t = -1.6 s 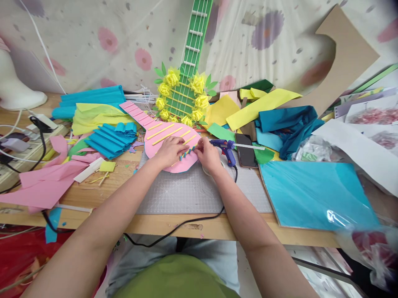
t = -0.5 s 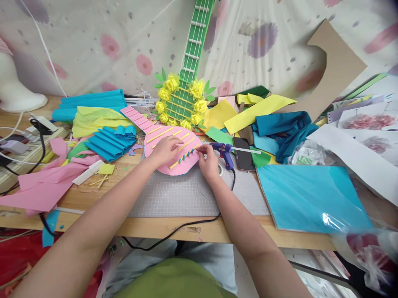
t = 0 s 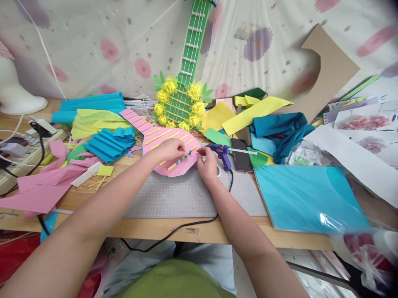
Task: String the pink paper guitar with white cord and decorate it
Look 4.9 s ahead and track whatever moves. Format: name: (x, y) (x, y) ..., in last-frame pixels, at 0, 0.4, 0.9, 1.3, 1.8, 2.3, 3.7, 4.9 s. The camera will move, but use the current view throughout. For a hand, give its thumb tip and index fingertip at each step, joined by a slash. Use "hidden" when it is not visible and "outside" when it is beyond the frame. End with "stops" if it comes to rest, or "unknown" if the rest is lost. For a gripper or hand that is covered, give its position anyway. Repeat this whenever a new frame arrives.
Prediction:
pink paper guitar: (162, 142) (162, 142) (160, 141) (161, 140) (151, 141) (140, 134) (116, 88) (132, 155)
thin wooden skewers: hidden hidden hidden hidden hidden (176, 164) (159, 134) (174, 137)
left hand: (186, 155)/(184, 155) (181, 153)/(181, 155) (138, 136)/(147, 129) (139, 134)/(155, 124) (137, 130)/(143, 124) (118, 146)/(121, 130) (141, 122)/(130, 125) (165, 171)/(174, 157)
right hand: (200, 155)/(198, 152) (200, 155)/(197, 152) (202, 155)/(200, 151) (202, 157)/(200, 155) (205, 158)/(204, 154) (202, 160)/(200, 155) (168, 141)/(169, 143) (178, 156)/(176, 161)

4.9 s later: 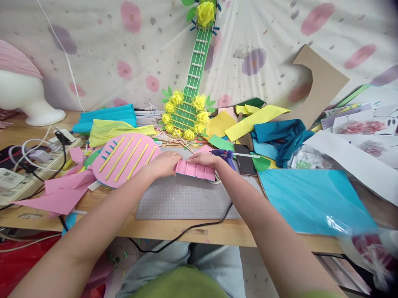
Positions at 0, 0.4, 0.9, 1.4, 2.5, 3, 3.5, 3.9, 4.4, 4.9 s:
white cord: hidden hidden hidden (161, 135) (189, 145) (190, 146) (204, 159) (197, 148) (201, 161) (193, 158)
left hand: (174, 175)/(182, 161) (175, 171)/(181, 159) (169, 151)/(170, 147) (164, 137)/(163, 134) (198, 169)/(200, 167) (188, 130)/(189, 137) unknown
right hand: (186, 161)/(184, 165) (182, 169)/(182, 156) (181, 170)/(182, 155) (191, 161)/(192, 156) (188, 132)/(182, 142) (197, 140)/(195, 144) (237, 172)/(233, 177) (204, 139)/(195, 146) (195, 140)/(194, 145) (208, 172)/(208, 178)

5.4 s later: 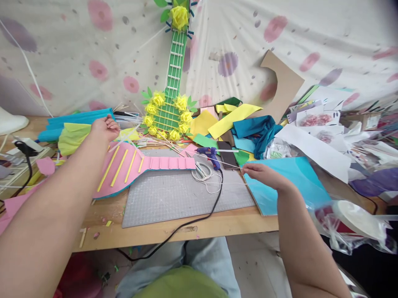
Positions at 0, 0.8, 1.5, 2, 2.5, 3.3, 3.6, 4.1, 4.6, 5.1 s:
white cord: (187, 152) (183, 153) (172, 155) (151, 129) (157, 134) (171, 147) (172, 147) (172, 149) stops
translucent glue stick: hidden hidden hidden hidden (163, 135) (159, 144) (162, 147) (163, 149) (164, 147) (167, 153)
left hand: (110, 118)/(108, 115) (106, 92)/(111, 101) (174, 117)/(176, 120) (75, 84)/(74, 82) unknown
right hand: (241, 170)/(243, 176) (272, 155)/(270, 158) (177, 146)/(177, 156) (171, 139)/(172, 146) (171, 128)/(169, 134) (181, 133)/(179, 141) (179, 141)/(183, 135) (176, 146)/(179, 142) (172, 150)/(174, 145) (173, 150)/(172, 145)

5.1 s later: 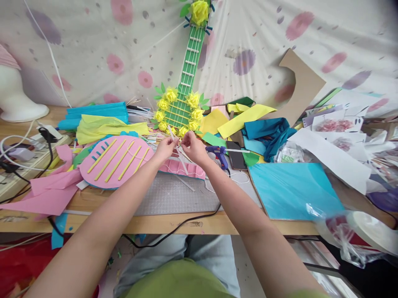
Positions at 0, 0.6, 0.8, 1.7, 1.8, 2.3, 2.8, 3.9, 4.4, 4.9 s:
white cord: (180, 145) (179, 145) (183, 141) (177, 141) (173, 143) (177, 138) (210, 165) stops
translucent glue stick: (177, 148) (177, 150) (173, 151) (166, 145) (165, 146) (124, 127) (153, 128) (157, 85) (149, 93) (172, 126)
translucent glue stick: (183, 182) (183, 182) (183, 182) (183, 182) (183, 182) (183, 182) (183, 182) (167, 186) (195, 124) (177, 128)
translucent glue stick: (158, 147) (158, 147) (158, 147) (158, 147) (158, 147) (158, 147) (158, 147) hidden (154, 102) (174, 126)
left hand: (179, 139)/(177, 143) (178, 139)/(177, 144) (174, 140)/(173, 144) (172, 134)/(176, 137) (172, 133)/(176, 136) (124, 116)/(128, 115) (155, 135)/(153, 134) (157, 94)/(160, 95) (159, 101)/(162, 103) (174, 133)/(177, 132)
right hand: (183, 145)/(183, 141) (182, 146)/(181, 143) (195, 137)/(198, 133) (182, 143)/(181, 134) (176, 143)/(174, 136) (200, 138)/(198, 144) (217, 156)/(216, 155) (188, 183)/(186, 183) (191, 148)/(190, 149) (175, 147)/(175, 147)

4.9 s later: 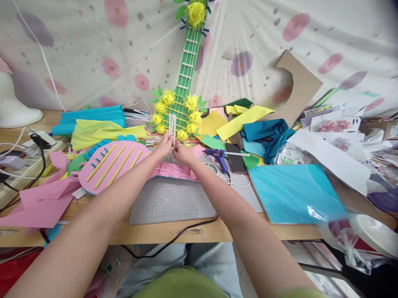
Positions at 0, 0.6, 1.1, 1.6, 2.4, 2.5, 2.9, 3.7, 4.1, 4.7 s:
white cord: (206, 167) (191, 168) (192, 170) (185, 159) (174, 153) (166, 149) (158, 151) (183, 157) (165, 152) (142, 151)
translucent glue stick: (170, 129) (162, 132) hidden hidden hidden hidden hidden hidden hidden hidden
translucent glue stick: (175, 132) (163, 133) hidden hidden hidden hidden hidden hidden hidden hidden
translucent glue stick: (172, 130) (162, 132) hidden hidden hidden hidden hidden hidden hidden hidden
left hand: (172, 137)/(175, 136) (160, 133)/(160, 133) unknown
right hand: (174, 151)/(173, 150) (187, 155)/(186, 155) (191, 162)/(189, 162) (192, 164)/(191, 165) (191, 158)/(191, 165) (192, 161)/(193, 168) (202, 167)/(205, 172) (180, 145)/(180, 153) (169, 158)/(168, 162) (163, 169)/(160, 154)

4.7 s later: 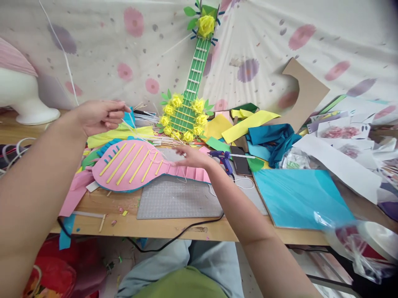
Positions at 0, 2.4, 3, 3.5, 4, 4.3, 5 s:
white cord: (155, 147) (166, 152) (165, 161) (166, 164) (167, 165) (171, 167) (180, 166)
left hand: (123, 106)/(128, 110) (100, 130)/(104, 126) (110, 139)/(110, 135) (119, 148)/(117, 143) (115, 146)/(117, 142) (137, 134)/(140, 131) (199, 181)/(201, 166)
right hand: (171, 166)/(168, 152) (206, 163)/(208, 168) (204, 171)/(210, 175) (211, 175)/(215, 180) stops

